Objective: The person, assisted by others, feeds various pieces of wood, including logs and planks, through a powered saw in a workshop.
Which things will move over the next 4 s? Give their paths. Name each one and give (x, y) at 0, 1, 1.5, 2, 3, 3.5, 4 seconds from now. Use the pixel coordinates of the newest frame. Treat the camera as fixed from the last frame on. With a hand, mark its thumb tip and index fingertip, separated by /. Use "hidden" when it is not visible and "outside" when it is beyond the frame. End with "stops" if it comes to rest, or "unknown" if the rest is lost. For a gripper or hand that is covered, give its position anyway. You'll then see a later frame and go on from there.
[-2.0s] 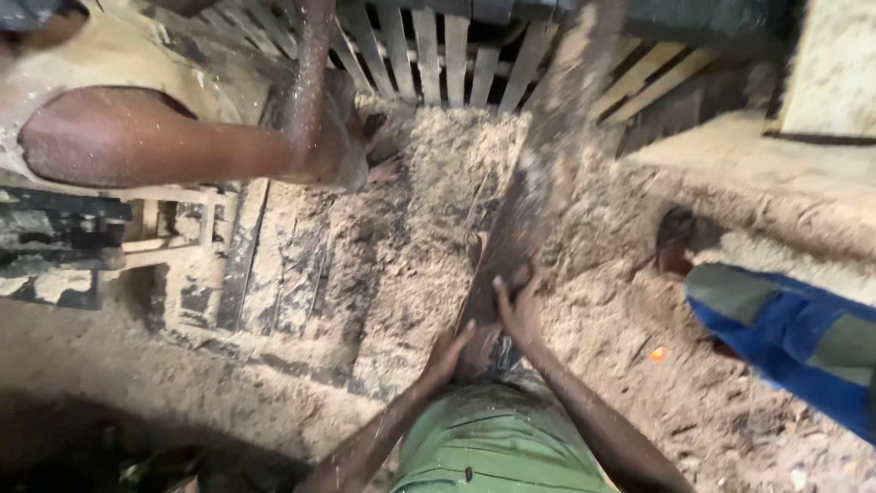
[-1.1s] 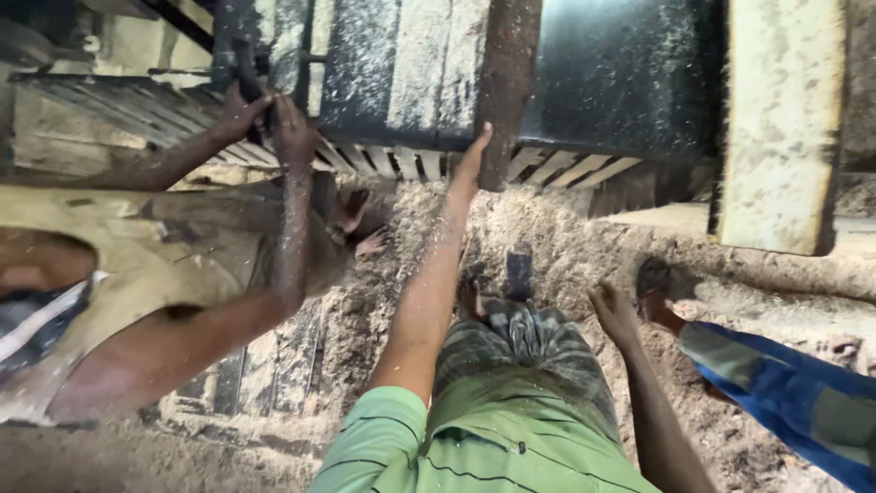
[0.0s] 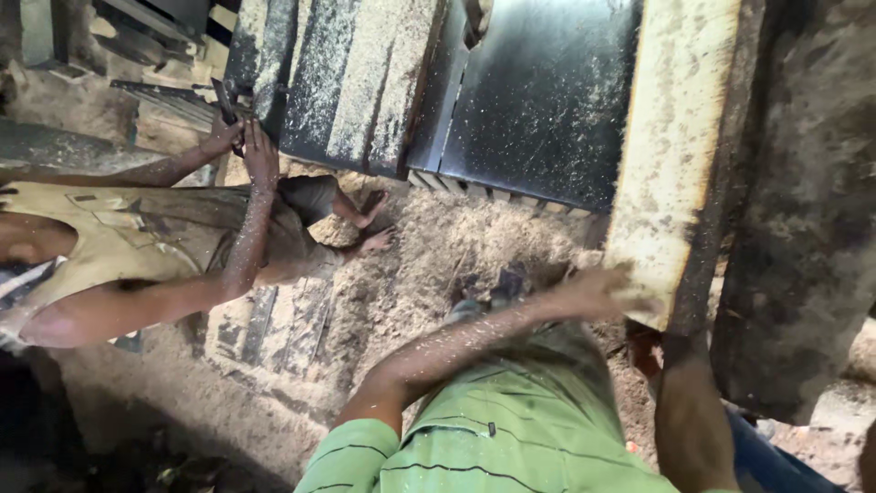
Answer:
thick bark log with pale sawn faces: (682, 151) (508, 235) (454, 324) (453, 301) (494, 229) (501, 156) (501, 122)
left hand: (651, 303)/(628, 269) (448, 328)/(464, 313) (398, 487)/(393, 426) (403, 450)/(394, 394) (445, 360)/(434, 314) (465, 277)/(447, 227) (495, 187)/(451, 158)
right hand: (671, 244)/(644, 240) (506, 291)/(520, 272) (448, 445)/(477, 416) (448, 418)/(476, 391) (493, 326)/(521, 304) (504, 234)/(527, 219) (511, 144)/(550, 135)

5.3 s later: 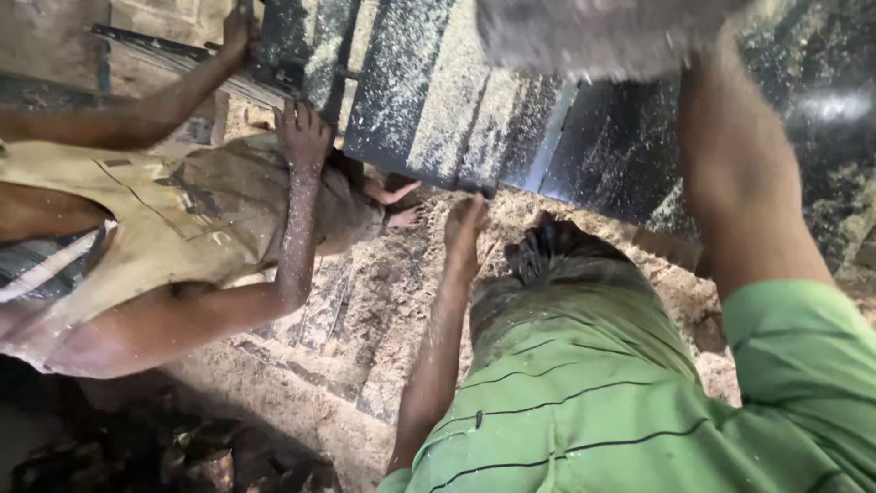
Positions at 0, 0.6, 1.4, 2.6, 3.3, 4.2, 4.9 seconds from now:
thick bark log with pale sawn faces: hidden (733, 8) (591, 281) (472, 408) (479, 385) (423, 357) (468, 272)
narrow sawdust-covered guide board: (501, 123) (509, 104) (517, 44) stops
left hand: (477, 200)/(477, 199) (477, 214)/(477, 207) (549, 391)/(559, 346) outside/(429, 428) (426, 449)/(437, 406) (375, 459)/(379, 401) (411, 365)/(409, 319)
right hand: outside (506, 109)/(534, 76) (608, 358)/(599, 325) (475, 458)/(492, 419) (481, 437)/(501, 397) (437, 413)/(468, 378) (470, 335)/(496, 305)

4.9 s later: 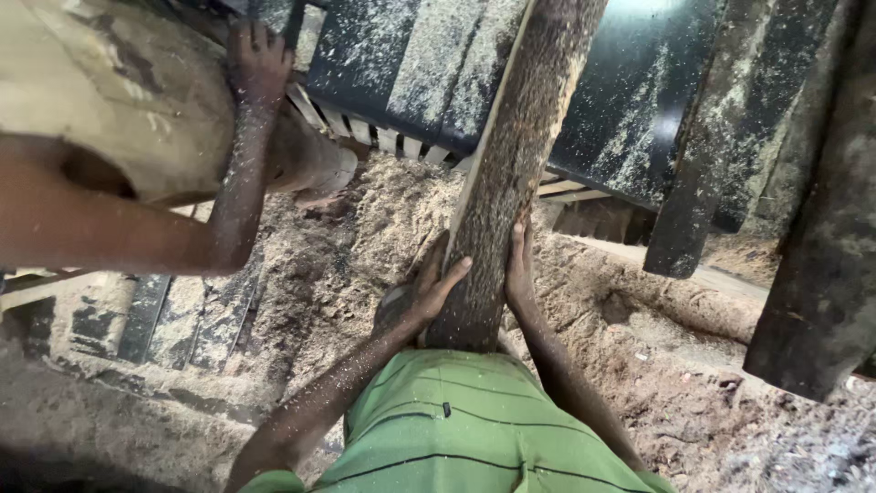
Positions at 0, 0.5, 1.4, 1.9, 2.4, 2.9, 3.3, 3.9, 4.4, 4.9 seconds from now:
thick bark log with pale sawn faces: (520, 164) (569, 42) outside outside outside outside (604, 153) (527, 260) (509, 255) (521, 240)
left hand: (468, 260)/(450, 230) (522, 158)/(495, 122) outside (531, 27)/(528, 35) (442, 236)/(435, 236) (411, 239)/(398, 241) (436, 251)/(433, 251) (478, 358)/(480, 345) (466, 365)/(458, 352) (474, 353)/(471, 351)
right hand: (519, 235)/(530, 222) (538, 123)/(576, 118) (648, 11)/(636, 7) outside outside (657, 39)/(714, 16) (563, 232)/(632, 211) (521, 328)/(532, 307) (512, 325)/(521, 304) (521, 308)/(533, 292)

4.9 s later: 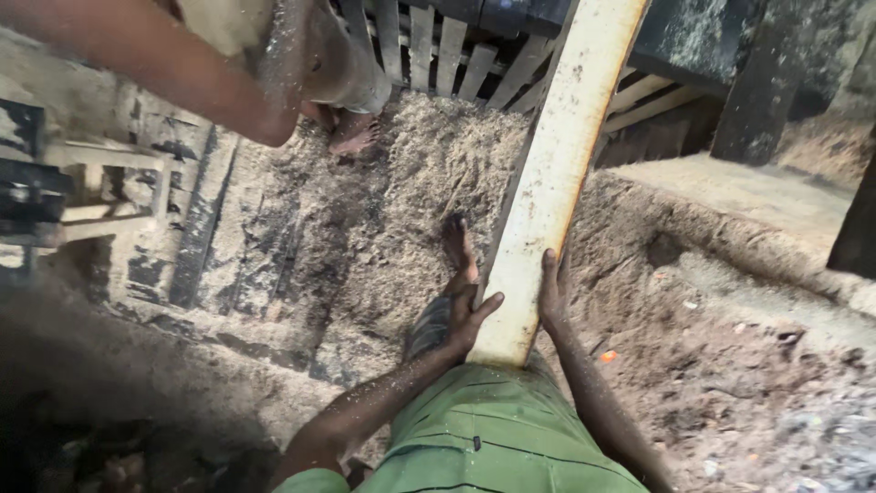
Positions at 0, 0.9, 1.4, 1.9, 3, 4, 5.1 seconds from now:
thick bark log with pale sawn faces: (554, 178) (621, 118) (677, 28) outside outside outside (504, 208)
left hand: (499, 300)/(495, 298) (563, 230)/(553, 230) (616, 149)/(582, 137) (660, 38)/(626, 10) (505, 219)/(506, 215) (423, 243)/(407, 245) (451, 336)/(445, 323)
right hand: (551, 254)/(565, 237) (618, 184)/(626, 166) (672, 91)/(691, 83) outside outside (676, 195)/(690, 181) (482, 323)/(481, 311)

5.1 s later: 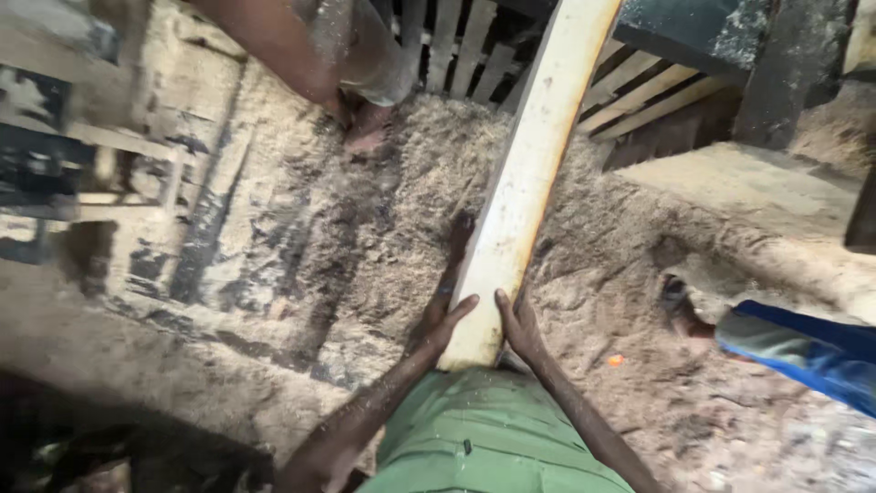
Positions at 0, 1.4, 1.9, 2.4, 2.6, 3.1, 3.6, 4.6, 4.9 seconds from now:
thick bark log with pale sawn faces: (527, 178) outside outside hidden hidden hidden hidden hidden hidden
thin dark bark slab: (791, 71) (791, 71) (791, 71) (791, 71) (791, 71) (739, 75) (599, 142) (574, 96) (599, 44)
left hand: (469, 305)/(460, 297) (575, 81)/(598, 19) (551, 25)/outside outside outside (652, 34)/(649, 29) (572, 208)/(551, 207) (555, 192)/(541, 190) (589, 114)/(572, 121)
right hand: (497, 297)/(494, 290) outside outside outside (813, 16)/(861, 4) (754, 73)/(847, 27) (569, 226)/(603, 209) (556, 231)/(599, 175) (573, 176)/(605, 125)

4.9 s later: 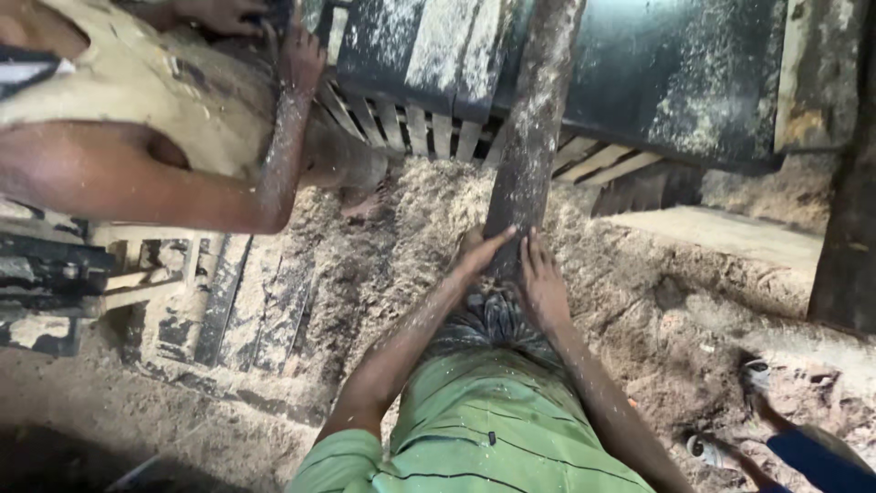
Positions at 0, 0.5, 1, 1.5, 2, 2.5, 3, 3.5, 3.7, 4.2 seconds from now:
thin dark bark slab: (534, 137) (546, 39) (538, 10) (538, 10) hidden hidden hidden hidden hidden hidden
bark slab with pale sawn edge: (819, 75) (819, 75) (729, 76) (633, 120) (558, 239) (516, 251) (524, 241) (539, 232) (542, 207) (574, 125)
left hand: (511, 229)/(505, 227) (473, 206)/(481, 213) (422, 303)/(420, 319) (482, 257)/(470, 243) (504, 413)/(489, 386) (481, 455)/(438, 380) (482, 450)/(442, 376) (501, 425)/(468, 347) (518, 396)/(476, 321) (547, 305)/(499, 236)
right hand: (508, 282)/(528, 237) (537, 117)/(564, 65) (713, 68)/(790, 40) (577, 182)/(648, 173) (506, 353)/(558, 330) (471, 376)/(517, 340) (475, 362)/(521, 330) (501, 333)/(546, 299) (511, 302)/(562, 267) (550, 207)/(588, 175)

